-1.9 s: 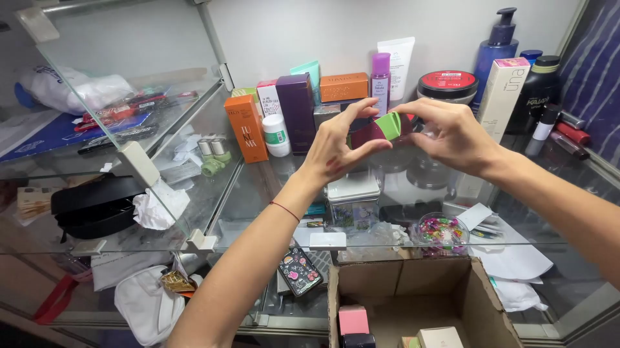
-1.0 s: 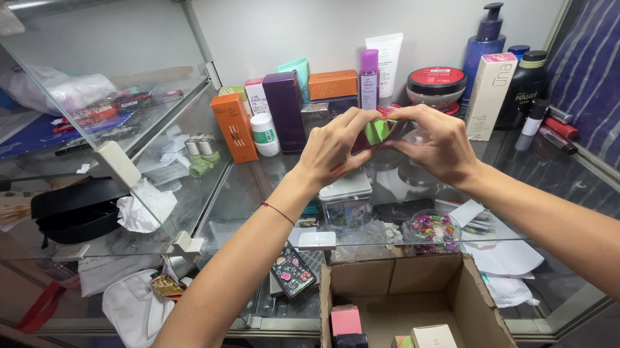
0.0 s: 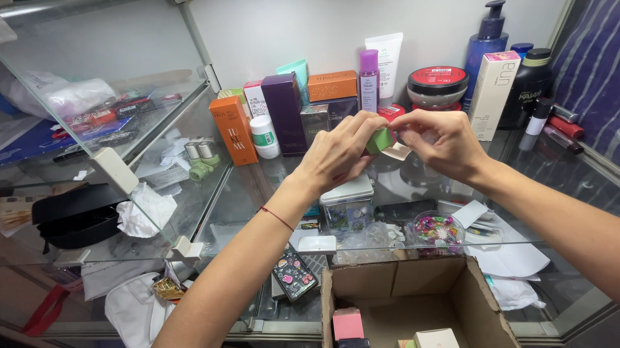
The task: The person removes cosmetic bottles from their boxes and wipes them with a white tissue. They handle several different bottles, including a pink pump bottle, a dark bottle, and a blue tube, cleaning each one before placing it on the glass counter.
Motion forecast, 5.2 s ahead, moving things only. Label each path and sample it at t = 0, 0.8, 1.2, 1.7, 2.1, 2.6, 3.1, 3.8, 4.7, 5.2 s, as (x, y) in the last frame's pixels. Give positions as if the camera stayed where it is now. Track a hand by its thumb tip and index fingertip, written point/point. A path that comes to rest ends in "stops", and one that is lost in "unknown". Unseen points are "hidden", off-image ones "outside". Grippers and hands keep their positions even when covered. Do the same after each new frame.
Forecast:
magenta and green Tododia carton: (373, 144) (380, 151) (377, 139) (374, 136) (380, 163) (363, 166) stops
white and purple cream tube: hidden hidden hidden (455, 76) (426, 100) (391, 120) (382, 119) (375, 114) (368, 114) (378, 115)
crumpled white tissue: hidden (422, 140) (423, 134) (473, 114) (451, 121) (427, 133) (404, 114) (360, 136) (377, 134) (378, 128)
left hand: (375, 155)/(385, 123) (374, 155)/(393, 131) (374, 148)/(391, 114) (369, 153)/(376, 105) (396, 161)/(371, 136) (391, 147)/(382, 107) (371, 113)/(392, 96) (345, 100)/(396, 100) (353, 106)/(379, 101) (366, 112)/(388, 108)
right hand: (403, 132)/(388, 127) (395, 140)/(390, 132) (398, 125)/(399, 117) (511, 50)/(492, 65) (470, 68)/(456, 80) (438, 95)/(422, 85) (409, 112)/(395, 118) (367, 156)/(358, 157) (358, 166)/(356, 166) (381, 146)/(377, 145)

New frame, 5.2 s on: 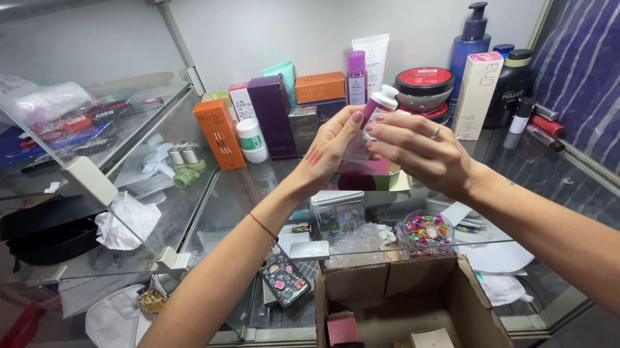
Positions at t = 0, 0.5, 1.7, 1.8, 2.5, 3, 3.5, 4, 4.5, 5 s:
magenta and green Tododia carton: (360, 173) (360, 173) (360, 173) (360, 173) (360, 173) (360, 173) (360, 173) (377, 175) (366, 141) (359, 135)
white and purple cream tube: (371, 118) (363, 128) (362, 127) (358, 116) (346, 111) (363, 122) (390, 116) (421, 94) (419, 95) (414, 107)
crumpled white tissue: (372, 132) (385, 119) (387, 112) (381, 121) (380, 133) (411, 125) (413, 146) (436, 127) (433, 125) (437, 131)
left hand: (359, 115)/(381, 111) (357, 116)/(382, 108) (358, 117)/(377, 106) (347, 113)/(365, 98) (332, 102)/(354, 102) (361, 113)/(366, 94) (380, 138)/(348, 87) (386, 193)/(398, 157) (378, 156)/(367, 111) (369, 149)/(364, 104)
right hand: (376, 151)/(371, 149) (391, 127)/(381, 128) (387, 139)/(372, 141) (369, 157)/(357, 159) (368, 170)/(361, 168) (421, 116)/(398, 105) (397, 124)/(411, 102) (433, 90)/(443, 82) (430, 91)/(442, 81) (433, 92)/(435, 93)

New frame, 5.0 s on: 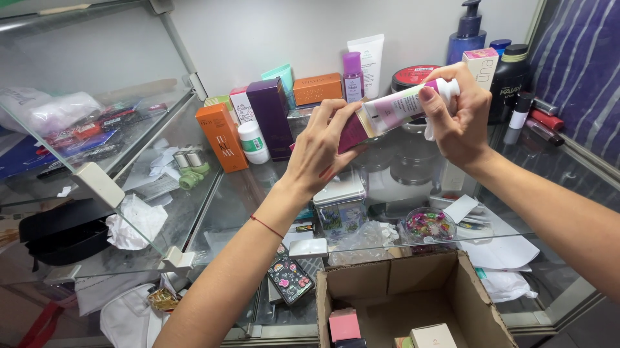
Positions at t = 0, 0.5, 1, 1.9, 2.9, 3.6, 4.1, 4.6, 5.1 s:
white and purple cream tube: (407, 104) (401, 106) (381, 117) hidden hidden hidden hidden hidden hidden
crumpled white tissue: (430, 128) (426, 125) (410, 137) (407, 125) (407, 101) (375, 116) (364, 116) (353, 116) (336, 138)
left hand: (365, 147)/(358, 103) (366, 145)/(357, 99) (369, 151)/(364, 106) (369, 153)/(365, 116) (375, 152)/(366, 109) (339, 108)/(341, 91) (328, 105)/(346, 99) (331, 105)/(347, 111) (325, 93)/(344, 112)
right hand: (424, 90)/(427, 90) (417, 87)/(421, 90) (381, 119)/(389, 92) (375, 133)/(386, 92) (416, 108)/(399, 77) (390, 119)/(373, 118) (356, 163)/(335, 160) (371, 133)/(347, 125) (363, 160)/(338, 156)

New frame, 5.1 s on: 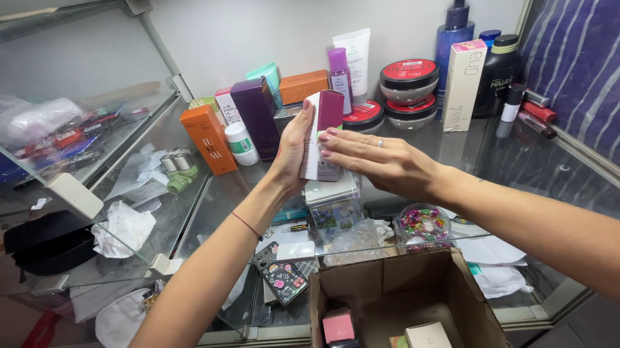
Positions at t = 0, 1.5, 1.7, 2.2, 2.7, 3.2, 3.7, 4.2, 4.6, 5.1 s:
magenta and green Tododia carton: (324, 135) (309, 126) (308, 126) (307, 125) (307, 124) (309, 126) (306, 124) (311, 128) (328, 145) (351, 170)
crumpled white tissue: (323, 141) hidden hidden hidden hidden hidden hidden hidden hidden (376, 172)
left hand: (311, 94)/(333, 113) (272, 97)/(319, 100) (270, 97)/(317, 98) (268, 96)/(314, 97) (268, 97)/(314, 98) (269, 96)/(319, 99) (268, 99)/(314, 100) (277, 95)/(322, 104) (311, 97)/(352, 112) (351, 121)/(369, 149)
right hand: (351, 163)/(326, 160) (351, 160)/(341, 158) (348, 163)/(340, 161) (348, 156)/(341, 151) (348, 170)/(340, 168) (348, 161)/(343, 160) (348, 186)/(342, 184) (349, 209)/(352, 191) (349, 195)/(351, 185) (363, 154)/(362, 139)

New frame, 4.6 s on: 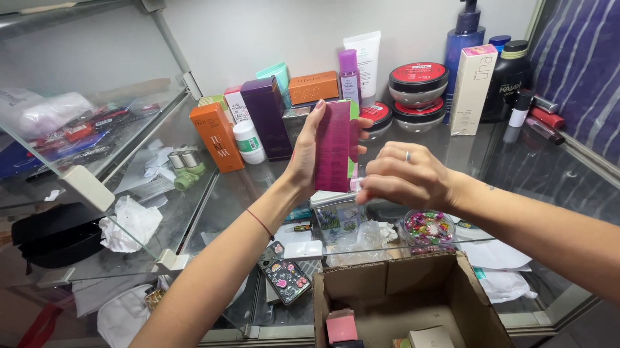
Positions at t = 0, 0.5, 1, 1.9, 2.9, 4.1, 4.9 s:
magenta and green Tododia carton: (336, 146) (359, 171) (345, 159) (498, 109) (502, 99) stops
crumpled white tissue: hidden (384, 174) (385, 150) (548, 107) (538, 111) hidden hidden
pink carton with dark red pattern: (341, 327) (341, 327) (341, 327) (341, 327) (341, 327) (332, 328) (347, 313)
left hand: (321, 97)/(360, 113) (360, 122)/(377, 150) (332, 111)/(356, 106) (323, 112)/(354, 118) (323, 115)/(351, 121) (359, 133)/(368, 134) (354, 134)/(360, 134)
right hand: (357, 195)/(360, 186) (372, 155)/(371, 140) (367, 138)/(368, 96) (496, 108)/(513, 70) (516, 93)/(513, 53) (338, 343)/(343, 326) (345, 320)/(340, 299)

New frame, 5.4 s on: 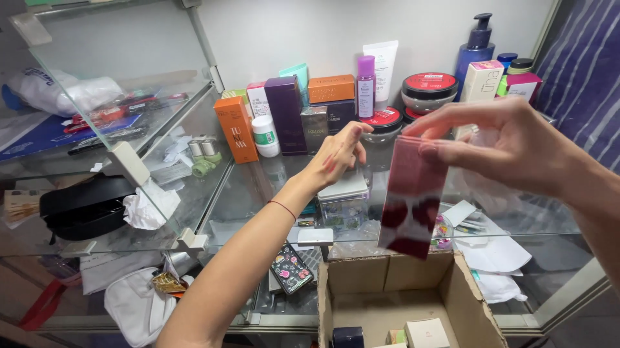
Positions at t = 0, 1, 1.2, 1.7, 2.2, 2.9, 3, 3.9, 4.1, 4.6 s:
crumpled white tissue: (480, 179) (397, 148) (396, 150) (402, 139) (395, 153) (399, 155) (400, 157) (422, 121) (413, 129) (405, 131)
pink carton with dark red pattern: (414, 196) (366, 127) (367, 130) (366, 131) (365, 130) (364, 132) (366, 133) (373, 151) (373, 158) (373, 158)
pink and red cream tube: hidden hidden hidden hidden hidden hidden hidden (405, 97) (393, 109) (374, 117)
left hand: (357, 124)/(374, 133) (366, 147)/(367, 101) (368, 145)/(369, 103) (369, 142)/(375, 108) (371, 138)/(375, 103) (355, 144)/(372, 109) (354, 146)/(373, 112) (377, 164)/(373, 135) (374, 137)/(368, 109) (382, 135)/(380, 115)
right hand: (428, 151)/(410, 140) (374, 114)/(373, 102) (372, 114)/(367, 106) (404, 97)/(391, 108) (384, 110)/(377, 105) (377, 128)/(373, 122) (376, 131)/(374, 126) (452, 68)/(440, 68) (431, 75)/(420, 77) (419, 84)/(411, 69)

